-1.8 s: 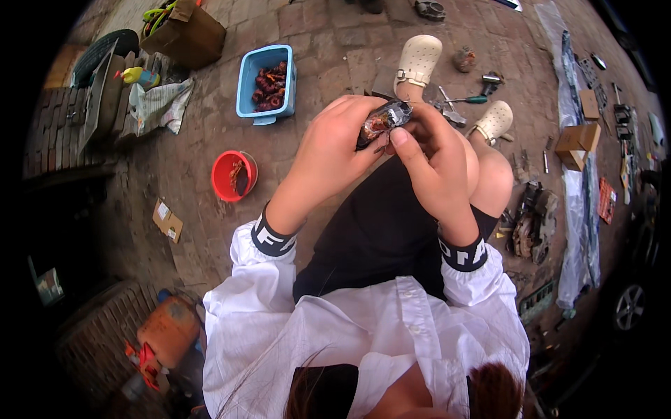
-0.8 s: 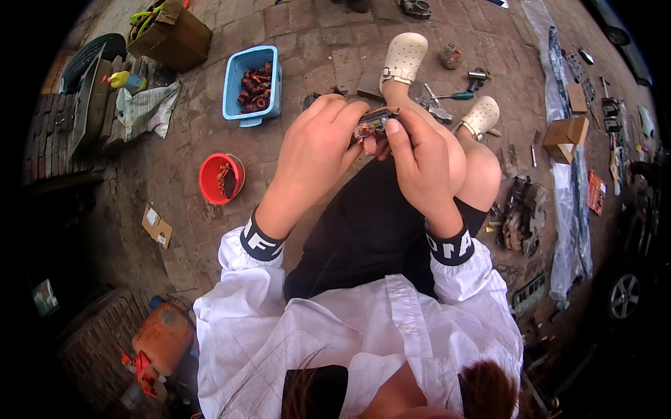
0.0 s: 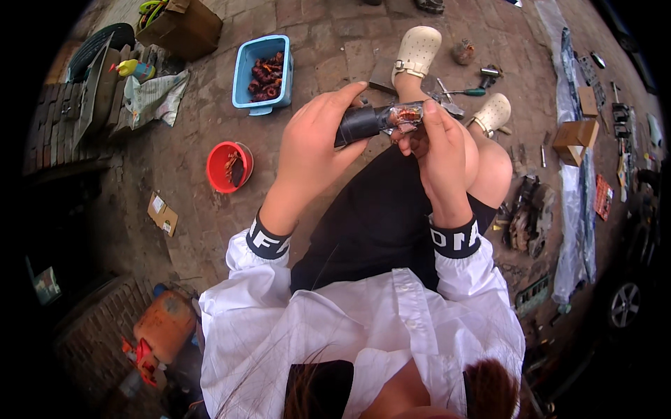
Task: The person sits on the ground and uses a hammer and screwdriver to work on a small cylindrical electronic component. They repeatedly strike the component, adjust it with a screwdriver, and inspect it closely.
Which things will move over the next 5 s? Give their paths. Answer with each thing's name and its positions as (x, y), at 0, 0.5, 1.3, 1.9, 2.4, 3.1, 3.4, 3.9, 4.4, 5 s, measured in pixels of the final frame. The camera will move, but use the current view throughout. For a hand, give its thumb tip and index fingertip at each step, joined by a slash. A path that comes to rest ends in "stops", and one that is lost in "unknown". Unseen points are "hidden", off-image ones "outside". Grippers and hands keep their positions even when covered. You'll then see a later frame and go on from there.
black ignition coil with copper windings: (375, 120) (366, 118) (365, 118) (359, 121) (345, 107) (370, 158) (385, 219) (374, 216) (383, 174) (464, 72)
left hand: (365, 136)/(364, 91) (359, 137)/(351, 103) (358, 136)/(349, 107) (359, 134)/(348, 105) (360, 118)/(337, 98) (372, 186)/(356, 128) (366, 214)/(364, 193) (359, 225)/(338, 193) (368, 189)/(360, 153) (472, 50)/(465, 61)
right hand: (433, 100)/(400, 113) (416, 106)/(384, 110) (406, 107)/(385, 105) (380, 112)/(393, 100) (444, 100)/(472, 71) (428, 184)/(436, 141) (443, 244)/(455, 195) (433, 230)/(479, 155) (436, 165)/(506, 110) (490, 89)/(494, 80)

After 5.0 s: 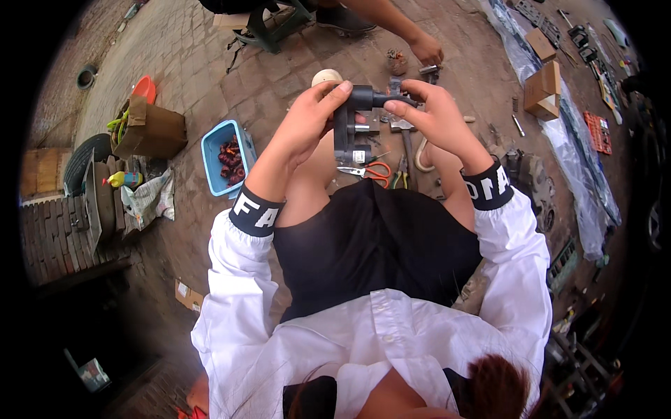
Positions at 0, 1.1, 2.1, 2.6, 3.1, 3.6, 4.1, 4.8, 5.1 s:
black ignition coil with copper windings: (356, 105) (369, 95) (374, 82) (375, 79) (383, 71) (364, 76) (370, 82) (358, 107) (357, 114)
left hand: (348, 82)/(356, 91) (330, 64)/(351, 87) (335, 66)/(356, 105) (317, 49)/(351, 80) (374, 82)/(368, 51) (367, 67)/(362, 64) (369, 71)/(362, 70) (283, 68)/(282, 59) (283, 67)/(285, 59)
right hand: (387, 108)/(397, 92) (369, 125)/(376, 138) (396, 96)/(399, 117) (410, 80)/(385, 110) (425, 71)/(400, 104) (438, 69)/(361, 134) (393, 80)/(406, 67) (369, 108)/(379, 102) (368, 118)/(373, 112)

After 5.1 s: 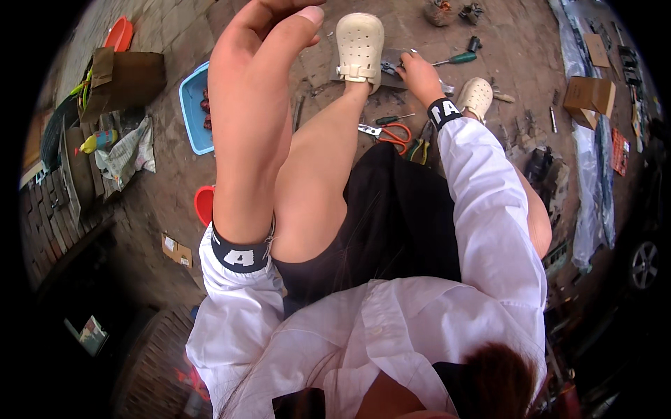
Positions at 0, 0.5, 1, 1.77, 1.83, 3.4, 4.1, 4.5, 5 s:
black ignition coil with copper windings: (389, 67) (404, 64) stops
large green-handled screwdriver: (457, 60) (457, 60) (457, 58) (433, 69) (426, 69) (400, 59) (410, 63) (417, 69) (419, 70)
steel hammer with dark handle: (445, 90) (445, 90) (445, 90) (445, 90) hidden (456, 77) (425, 70) (548, 78) (642, 123)
left hand: (312, 9)/outside (374, 14)/outside (386, 19)/(390, 19) (377, 27)/(381, 27) (376, 28)/(379, 27) (410, 77)/(412, 64) (418, 81)/(423, 66) stops
right hand: (397, 69)/(404, 63) (425, 53)/(426, 54) (455, 57)/(454, 71) (426, 78)/(446, 79) (418, 78)/(439, 78) (457, 100)/(459, 118) (437, 106)/(440, 131) (512, 120)/(484, 137) (600, 153)/(547, 145)

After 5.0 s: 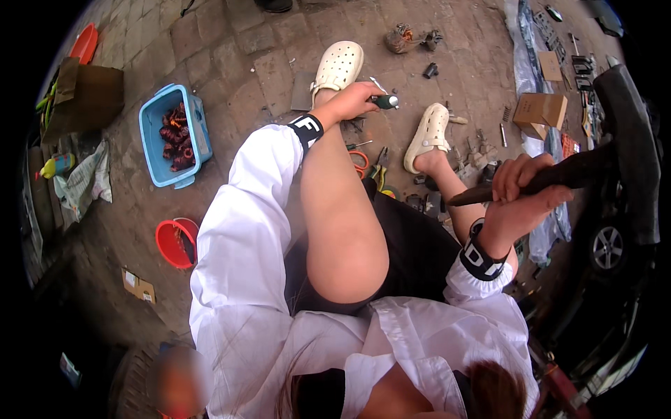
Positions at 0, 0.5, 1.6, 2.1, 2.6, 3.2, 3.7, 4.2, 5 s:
black ignition coil with copper windings: (369, 94) (369, 94) (369, 94) (369, 94) (369, 94) (378, 98) (376, 98) (379, 78) (385, 85)
large green-handled screwdriver: (383, 102) (380, 100) (395, 88) (395, 88) (388, 96) (378, 106) (372, 112) (361, 126) (404, 133)
steel hammer with dark handle: (598, 162) (572, 128) (409, 124) (390, 122) (412, 112) stops
left hand: (376, 110)/(388, 97) (369, 110)/(384, 94) (336, 87)/(349, 80) (351, 87)/(360, 76) (356, 86)/(362, 78) (371, 91)/(359, 89) (369, 89)/(359, 87) (365, 64)/(357, 71) (370, 90)/(368, 80)
right hand: (558, 184)/(509, 177) (544, 161)/(504, 170) (406, 147)/(393, 171) (385, 142)/(392, 147) (386, 86)/(398, 96) (376, 113)/(384, 110) (365, 119)/(377, 123) (357, 134)/(365, 146) (377, 102)/(388, 89)

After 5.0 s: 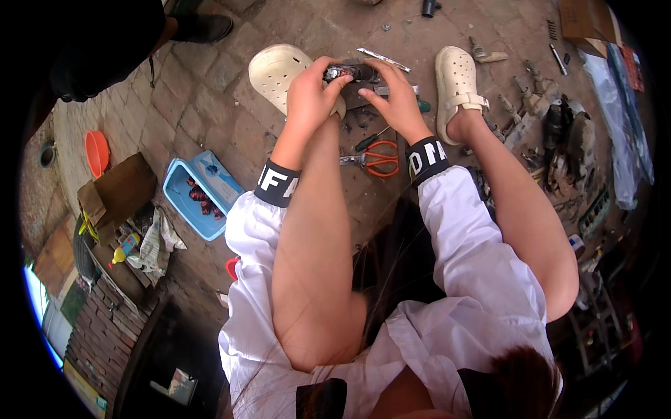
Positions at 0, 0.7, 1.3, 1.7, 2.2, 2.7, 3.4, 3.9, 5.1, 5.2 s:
black ignition coil with copper windings: (351, 73) (363, 43) (371, 51) (385, 60) (381, 64) (367, 61) (366, 96) (354, 80) stops
large green-handled screwdriver: (421, 106) (421, 106) (421, 106) (421, 106) (421, 106) (421, 106) (421, 106) (419, 106) (350, 57) (349, 59)
left hand: (348, 78)/(340, 67) (379, 50)/(362, 31) (390, 63)/(392, 42) (395, 72)/(394, 49) (388, 73)/(392, 56) (356, 54)/(360, 36) (340, 93)/(348, 76) (338, 80)/(345, 73) (352, 65)/(352, 37) (354, 68)/(353, 40)
right hand: (367, 87)/(373, 63) (372, 74)/(381, 61) (381, 80)/(380, 65) (379, 82)/(395, 66) (374, 88)/(386, 73) (363, 77)/(381, 69) (357, 93)/(373, 88) (412, 99)/(428, 107) (414, 78)/(415, 70) (412, 106)/(419, 107)

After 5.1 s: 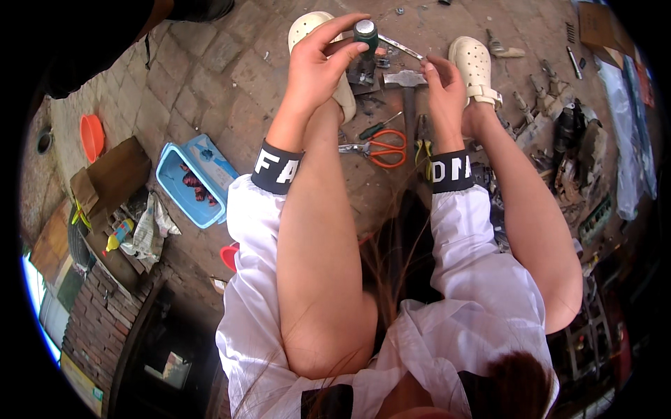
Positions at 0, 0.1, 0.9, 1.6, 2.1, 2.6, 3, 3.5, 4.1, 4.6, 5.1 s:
black ignition coil with copper windings: (365, 71) (365, 71) (365, 71) (365, 71) (365, 71) (365, 71) (338, 73) (329, 78) (333, 72) (352, 79) (340, 62)
large green-handled screwdriver: (365, 38) (364, 39) (343, 92) (372, 145) (375, 131) (379, 117) (386, 69) (381, 70) (376, 59) (376, 96) (358, 98)
steel hammer with dark handle: (408, 94) (408, 94) (432, 67) (459, 72) (438, 67) (383, 89) stops
left hand: (362, 48)/(364, 17) (365, 51)/(366, 21) (359, 98)/(358, 87) (368, 137)/(376, 132) (373, 128)/(387, 119) (369, 107)/(381, 82) (350, 72)/(352, 53) (350, 72)/(353, 58) (352, 81)/(368, 64) (350, 73)/(363, 61) (344, 68)/(359, 56)
right hand: (427, 66)/(428, 58) (421, 96)/(428, 96) (418, 80)/(421, 98) (435, 87)/(438, 106) (420, 83)/(431, 95) (376, 111)/(386, 103) (388, 59)/(381, 64) (378, 62)/(378, 62) (372, 51)/(378, 58) (379, 81)/(373, 90) (357, 103)/(368, 81)

